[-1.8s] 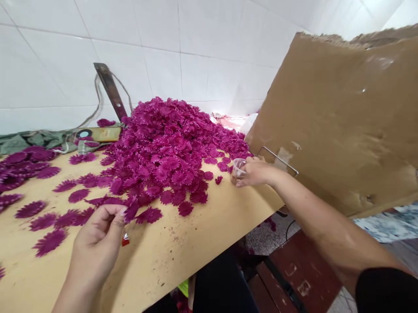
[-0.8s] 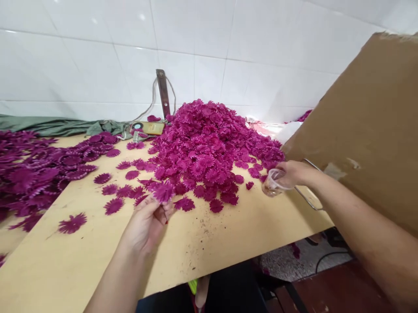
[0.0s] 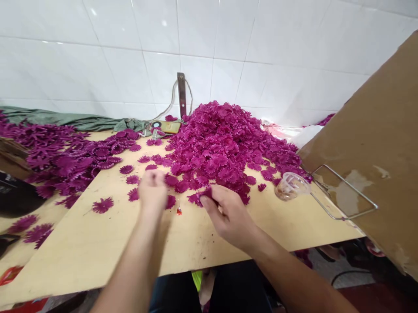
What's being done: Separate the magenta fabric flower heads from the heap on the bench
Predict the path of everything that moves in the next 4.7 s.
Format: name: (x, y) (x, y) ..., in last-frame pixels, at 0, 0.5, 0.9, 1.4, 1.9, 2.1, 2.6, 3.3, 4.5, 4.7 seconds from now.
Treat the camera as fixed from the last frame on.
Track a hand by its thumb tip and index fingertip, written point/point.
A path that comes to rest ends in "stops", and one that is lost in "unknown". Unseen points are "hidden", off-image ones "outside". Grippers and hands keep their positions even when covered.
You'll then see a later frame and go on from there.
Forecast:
magenta fabric flower head: (206, 195) (203, 194) (201, 195) (248, 183) (340, 195) (334, 197) (319, 191) (209, 173) (201, 175) (208, 167)
left hand: (167, 176)/(167, 182) (209, 190)/(207, 196) (205, 179)/(196, 197) (209, 172)/(207, 177) (292, 203)/(288, 200) (294, 197)/(289, 198) (298, 184)/(288, 187) (208, 173)/(211, 167) (167, 140)/(169, 141) (180, 151)/(181, 141)
right hand: (202, 197)/(216, 208) (203, 206)/(214, 200) (195, 193)/(198, 190) (244, 185)/(245, 181) (340, 193)/(334, 195) (336, 196)/(327, 197) (327, 186)/(314, 187) (208, 166)/(209, 171) (202, 173)/(205, 179) (203, 170)/(203, 171)

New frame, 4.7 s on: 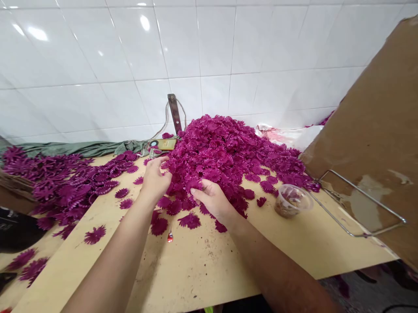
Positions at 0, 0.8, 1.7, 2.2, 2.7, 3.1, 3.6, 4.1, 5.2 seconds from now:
magenta fabric flower head: (195, 187) (194, 194) (195, 188) (195, 196) hidden hidden hidden hidden hidden
magenta fabric flower head: hidden hidden hidden hidden hidden hidden hidden (195, 182) (190, 197)
left hand: (168, 171)/(169, 161) (170, 172)/(166, 176) (200, 193)/(193, 178) (197, 188)/(197, 192) unknown
right hand: (188, 191)/(189, 191) (187, 197)/(200, 205) (196, 189)/(197, 190) (197, 185)/(205, 196) (195, 190)/(196, 190) (202, 181)/(205, 193) (202, 183)/(209, 191) (202, 183)/(204, 177) (221, 174)/(221, 178)

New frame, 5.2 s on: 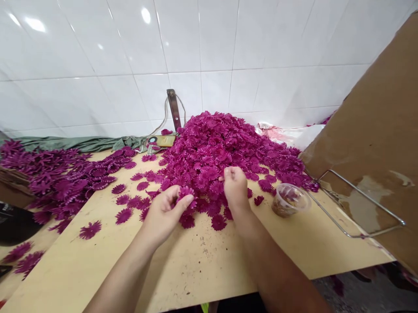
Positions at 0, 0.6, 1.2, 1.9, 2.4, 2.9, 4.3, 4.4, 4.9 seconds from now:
magenta fabric flower head: (186, 194) (186, 192) (187, 191) (109, 170) (102, 170) hidden hidden hidden hidden
magenta fabric flower head: hidden hidden hidden hidden hidden (185, 196) (227, 175) (264, 166) (291, 188)
right hand: (219, 171)/(218, 175) (199, 181)/(202, 181) (189, 189)/(192, 194) (209, 181)/(202, 180) (201, 184)/(196, 184) (180, 200)/(179, 194) (230, 173)/(224, 176) (259, 170)/(252, 169) (286, 200)/(280, 198)

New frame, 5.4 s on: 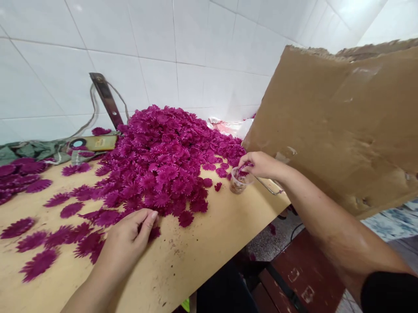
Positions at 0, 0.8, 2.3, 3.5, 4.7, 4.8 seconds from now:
magenta fabric flower head: (245, 166) (139, 196) hidden hidden hidden hidden
magenta fabric flower head: hidden hidden hidden (156, 200) (144, 202) (139, 235)
left hand: (155, 217)/(153, 227) (141, 202)/(140, 213) (131, 196)/(133, 181) unknown
right hand: (245, 170)/(240, 171) (140, 188)/(147, 200) (144, 173)/(154, 192) (149, 204)/(143, 206) (140, 220)/(138, 223) (141, 233)/(140, 238)

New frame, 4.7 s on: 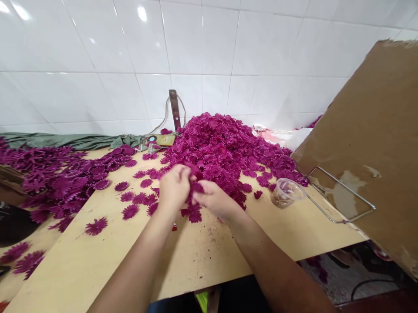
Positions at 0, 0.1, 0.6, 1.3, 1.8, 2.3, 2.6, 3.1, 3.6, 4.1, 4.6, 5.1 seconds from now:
magenta fabric flower head: (195, 189) (189, 212) (195, 194) (204, 194) hidden hidden hidden hidden hidden hidden hidden hidden
magenta fabric flower head: hidden hidden hidden hidden (212, 172) (197, 186) (192, 183) (196, 187) (198, 187) (184, 170) hidden hidden
magenta fabric flower head: hidden hidden hidden hidden hidden hidden hidden hidden hidden hidden (198, 179) (215, 188)
left hand: (179, 167)/(183, 171) (161, 159)/(167, 161) (204, 195)/(204, 200) (169, 169)/(171, 168) (167, 172)/(166, 172) (191, 187)/(195, 181) (179, 170)/(180, 176) (191, 185)/(192, 183) (195, 184)/(198, 185) (179, 165)/(179, 167) (187, 168)/(187, 170) (164, 164)/(161, 166)
right hand: (191, 201)/(191, 203) (191, 212)/(190, 215) (197, 192)/(201, 203) (198, 199)/(194, 201) (204, 176)/(206, 192) (198, 177)/(194, 188) (185, 199)/(187, 196) (199, 182)/(201, 193) (193, 186)/(197, 196) (195, 192)/(196, 192) (196, 183)/(196, 178) (213, 186)/(208, 187)

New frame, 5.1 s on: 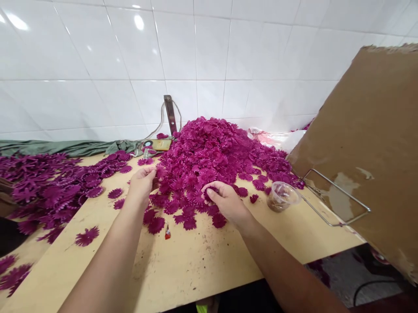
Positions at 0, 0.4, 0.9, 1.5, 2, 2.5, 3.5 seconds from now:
left hand: (158, 169)/(155, 172) (176, 174)/(171, 174) (184, 179)/(175, 187) (175, 175)/(171, 183) (171, 184)/(173, 171) (182, 182)/(180, 187) (156, 165)/(158, 170)
right hand: (208, 191)/(203, 192) (207, 179)/(212, 192) (200, 185)/(201, 189) (195, 175)/(194, 174) (192, 169)/(192, 184) (176, 186)/(174, 182) (195, 201)/(190, 195)

